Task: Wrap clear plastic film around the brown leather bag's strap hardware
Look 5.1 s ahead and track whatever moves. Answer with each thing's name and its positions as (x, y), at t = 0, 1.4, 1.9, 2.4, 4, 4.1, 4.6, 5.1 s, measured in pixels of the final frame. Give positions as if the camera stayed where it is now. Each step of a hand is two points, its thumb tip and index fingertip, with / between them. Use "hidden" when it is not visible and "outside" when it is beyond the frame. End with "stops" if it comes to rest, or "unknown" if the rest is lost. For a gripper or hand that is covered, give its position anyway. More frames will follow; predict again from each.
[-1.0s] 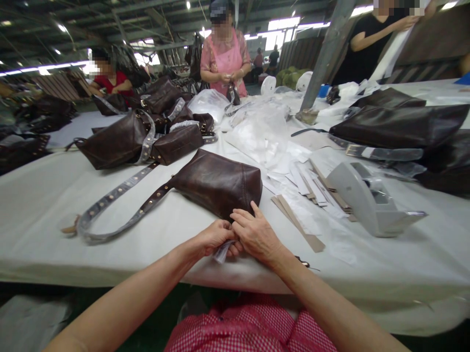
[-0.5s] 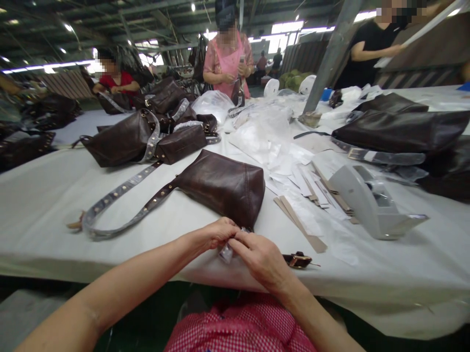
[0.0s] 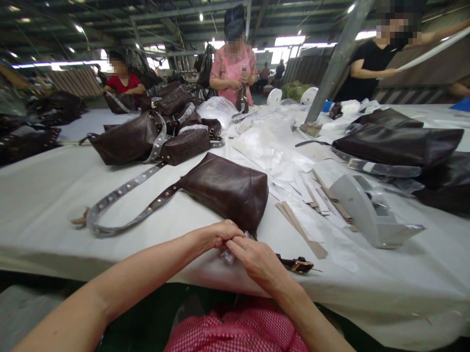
right hand: (238, 249)/(230, 252) (239, 250)/(224, 250) (230, 249)/(223, 253) (226, 251)/(230, 259) (252, 242)/(241, 239) (248, 237)/(242, 239) (245, 233)/(242, 233) (241, 235)/(239, 237)

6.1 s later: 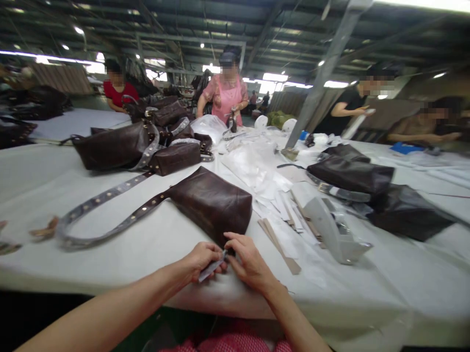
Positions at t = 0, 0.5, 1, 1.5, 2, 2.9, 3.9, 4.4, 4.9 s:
clear plastic film wrap strip: (211, 268) (214, 261) (215, 259) (215, 258) (222, 256) (219, 253) (221, 257) (218, 263) (216, 267)
right hand: (231, 255)/(223, 250) (355, 223)/(350, 227) (342, 218)/(351, 227) (366, 263)/(377, 272) (223, 251)/(223, 259) (227, 248)/(227, 250) (234, 255)/(234, 257) (225, 260)/(225, 263) (234, 263)/(226, 267)

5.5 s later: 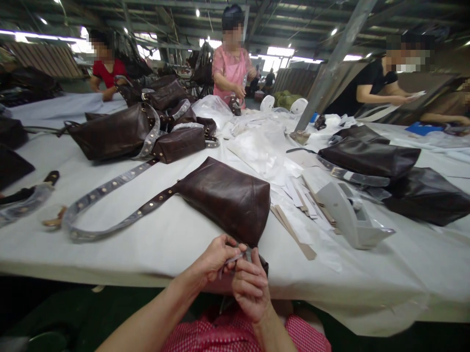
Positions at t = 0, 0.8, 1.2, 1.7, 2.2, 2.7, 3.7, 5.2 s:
brown leather bag with studded strap: (225, 197) (228, 196) (226, 195) (230, 193) (233, 191) (235, 196) (228, 191) (221, 170)
clear plastic film wrap strip: (235, 259) (244, 259) (233, 266) (249, 247) stops
left hand: (244, 249)/(235, 244) (244, 255)/(247, 255) (246, 254)/(241, 248) (235, 241)/(239, 243) (282, 274)/(290, 264) (289, 320)/(289, 286) (252, 296)/(250, 289) (240, 238)/(237, 230)
right hand: (253, 250)/(252, 262) (251, 243)/(248, 256) (243, 245)/(247, 257) (278, 258)/(276, 267) (282, 281)/(277, 264) (282, 289)/(280, 271) (262, 241)/(256, 239) (296, 222)/(296, 223)

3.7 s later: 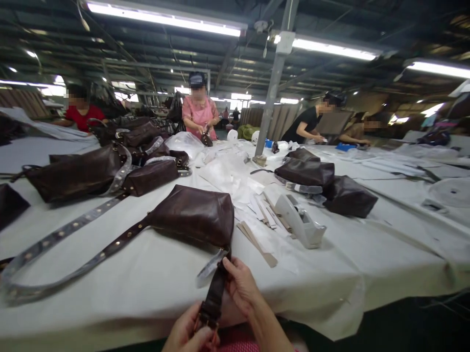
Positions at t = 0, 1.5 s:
brown leather bag with studded strap: (194, 215) (189, 197)
left hand: (216, 314)/(218, 310) (209, 259)/(208, 253)
right hand: (225, 257)/(224, 258) (262, 236)/(262, 236)

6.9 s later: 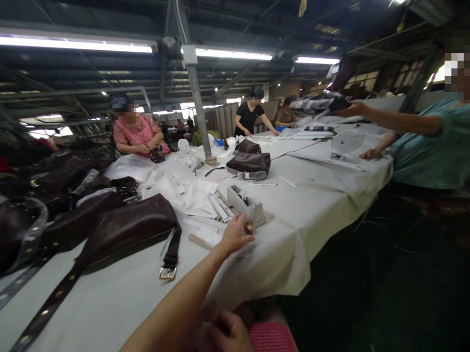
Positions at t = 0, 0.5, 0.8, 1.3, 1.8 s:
small clear plastic film sheet: (209, 330) (222, 330) outside outside outside
left hand: (252, 240)/(246, 216) (249, 239)/(262, 244) outside outside outside
right hand: (204, 328)/(212, 335) (222, 311)/(225, 324) (291, 334)/(304, 346) outside outside

